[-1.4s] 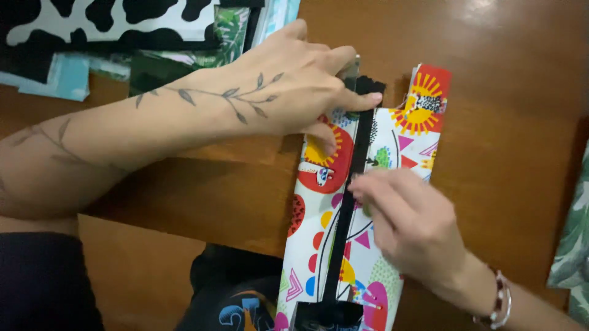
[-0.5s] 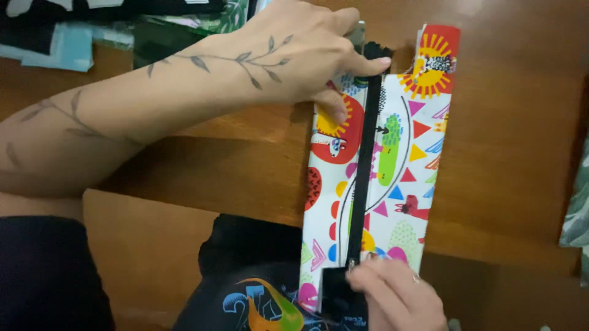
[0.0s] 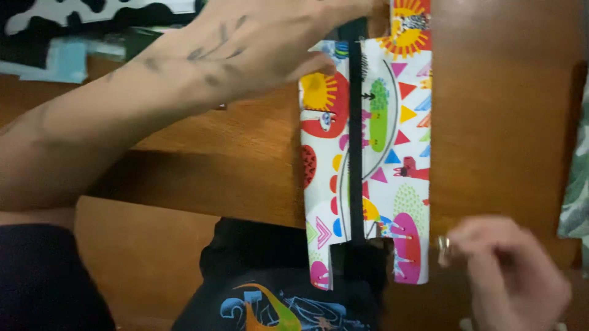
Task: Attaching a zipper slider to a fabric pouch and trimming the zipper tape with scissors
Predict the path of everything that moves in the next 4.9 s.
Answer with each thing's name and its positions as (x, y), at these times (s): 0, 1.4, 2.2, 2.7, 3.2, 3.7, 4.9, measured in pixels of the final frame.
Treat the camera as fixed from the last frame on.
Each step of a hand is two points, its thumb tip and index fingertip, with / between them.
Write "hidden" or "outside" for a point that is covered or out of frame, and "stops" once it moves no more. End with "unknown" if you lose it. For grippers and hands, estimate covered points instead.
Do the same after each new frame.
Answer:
colorful printed fabric pouch with black zipper: (365, 150) (370, 128) (370, 157) (376, 146) (379, 139) stops
metal zipper slider with heart pull: (444, 245) (424, 38) (391, 19) (398, 15) (397, 18) outside (396, 23)
right hand: (476, 241)/(463, 251) (423, 50)/(436, 49) (394, 32)/(401, 12) (407, 16)/(408, 13) (405, 11)/(404, 11) outside (408, 16)/(405, 13)

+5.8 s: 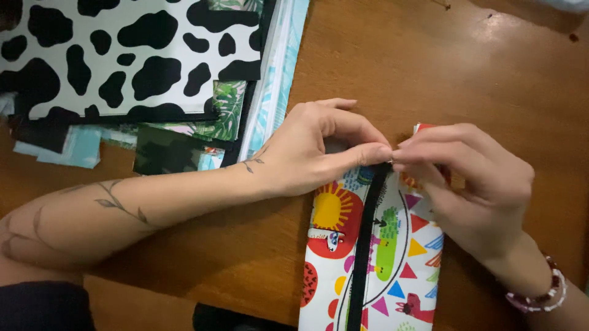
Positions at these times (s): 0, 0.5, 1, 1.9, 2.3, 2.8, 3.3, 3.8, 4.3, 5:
colorful printed fabric pouch with black zipper: (371, 264) (369, 262) (368, 259) (370, 257) (364, 258) (361, 256) (363, 256) (362, 257) (357, 255) (352, 259)
metal zipper slider with heart pull: (392, 159) (388, 156) (385, 159) (385, 165) (382, 176) (378, 179) (378, 187) (372, 186) (365, 180) (351, 184)
left hand: (388, 152)/(388, 159) (384, 145)/(383, 156) (381, 140)/(381, 149) (381, 151)/(386, 149) (380, 159)/(381, 164) (381, 162)/(380, 168) (378, 180)/(382, 177) (376, 178)/(378, 175) (367, 170)/(368, 169) (361, 180)/(346, 174)
right hand: (406, 154)/(401, 157) (401, 180)/(383, 171) (384, 174)/(386, 173) (396, 171)/(403, 166) (398, 180)/(396, 174) (391, 179)/(392, 172) (390, 186)/(391, 180) (381, 190)/(386, 184) (375, 187)/(379, 184) (371, 190)/(377, 186)

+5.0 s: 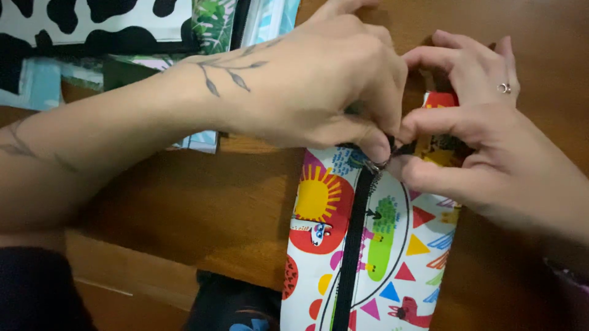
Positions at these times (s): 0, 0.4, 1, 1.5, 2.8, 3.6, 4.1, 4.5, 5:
metal zipper slider with heart pull: (376, 165) (379, 157) (384, 148) (383, 148) (398, 134) (386, 152) (382, 147) (387, 149) (401, 139)
left hand: (391, 162)/(371, 152) (384, 151)/(370, 141) (399, 123)/(387, 138) (393, 125)/(373, 142) (411, 120)/(410, 129) (405, 123)/(412, 120) (400, 118)/(415, 113) (406, 123)/(417, 109) (405, 119)/(411, 113)
right hand: (399, 174)/(406, 169) (400, 160)/(405, 155) (398, 155)/(391, 150) (404, 139)/(439, 121) (414, 125)/(410, 112) (398, 172)/(402, 168) (361, 186)/(437, 174) (376, 147)/(409, 155) (432, 150)/(423, 134)

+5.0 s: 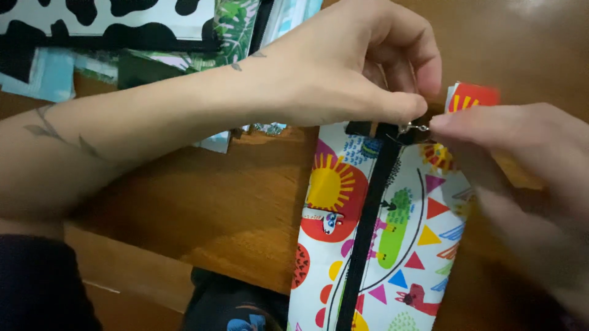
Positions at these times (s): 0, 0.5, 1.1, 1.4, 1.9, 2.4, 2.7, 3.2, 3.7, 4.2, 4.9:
colorful printed fabric pouch with black zipper: (375, 250) (373, 249) (373, 250) (379, 246) (377, 250) (385, 249) (382, 249) (383, 249) (384, 247) (383, 249) (394, 251)
metal zipper slider with heart pull: (413, 128) (394, 142) (391, 136) (401, 126) (414, 131) (414, 129) (410, 128) (415, 143) (411, 142) (409, 140) (411, 146)
left hand: (418, 107)/(425, 100) (417, 109)/(420, 99) (404, 106)/(413, 71) (419, 95)/(421, 64) (445, 110)/(436, 87) (448, 97)/(416, 64) (442, 96)/(395, 54) (440, 94)/(401, 57) (428, 121)/(422, 72) (423, 116)/(434, 88) (408, 215)/(390, 178)
right hand: (445, 139)/(436, 123) (399, 181)/(401, 185) (388, 172)/(417, 187) (406, 160)/(429, 183) (445, 147)/(458, 192) (451, 173)/(445, 179) (445, 187)/(442, 195) (454, 162)/(503, 218) (452, 162)/(472, 203) (433, 143)/(436, 142) (425, 139)/(415, 135)

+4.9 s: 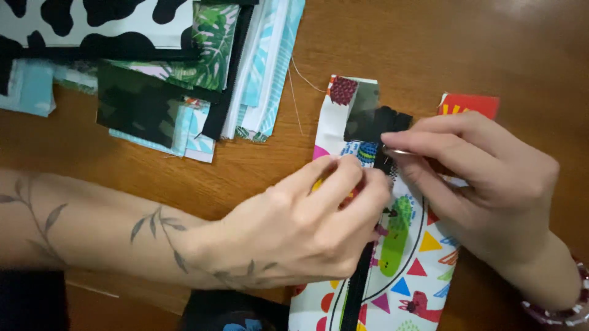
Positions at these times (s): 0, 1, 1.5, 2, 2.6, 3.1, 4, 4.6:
colorful printed fabric pouch with black zipper: (376, 257) (368, 269) (364, 252) (359, 260) (363, 257) (369, 260) (369, 256) (364, 255)
metal zipper slider with heart pull: (390, 150) (406, 135) (396, 138) (391, 141) (391, 156) (395, 159) (402, 152) (387, 152)
left hand: (388, 220)/(370, 183) (398, 179)/(369, 143) (386, 148)/(409, 117) (384, 158)/(409, 119) (401, 140)/(405, 136) (403, 155)/(410, 143) (408, 137)/(422, 128) (409, 124)/(412, 133)
right hand: (403, 142)/(393, 139) (428, 128)/(419, 131) (424, 171)/(400, 150) (417, 171)/(395, 158) (417, 149)/(426, 113) (411, 152)/(428, 151) (424, 140)/(435, 139) (419, 146)/(431, 137)

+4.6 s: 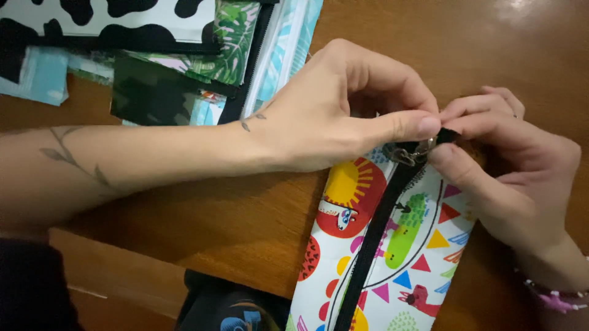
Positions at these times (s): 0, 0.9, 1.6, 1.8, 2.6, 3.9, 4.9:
colorful printed fabric pouch with black zipper: (383, 249) (378, 249) (378, 247) (378, 246) (381, 248) (370, 258) (376, 256)
metal zipper slider with heart pull: (414, 152) (409, 141) (410, 138) (408, 141) (411, 144) (382, 160) (397, 151)
left hand: (440, 126)/(437, 135) (430, 110)/(419, 117) (434, 110)/(425, 117) (435, 115)/(429, 121) (432, 125)/(434, 125) (404, 143)/(410, 149) (424, 122)/(398, 134)
right hand: (432, 148)/(444, 139) (443, 140)/(447, 129) (431, 141)/(447, 130) (435, 136)/(449, 124) (434, 141)/(444, 139) (407, 156)/(410, 151) (433, 132)/(435, 132)

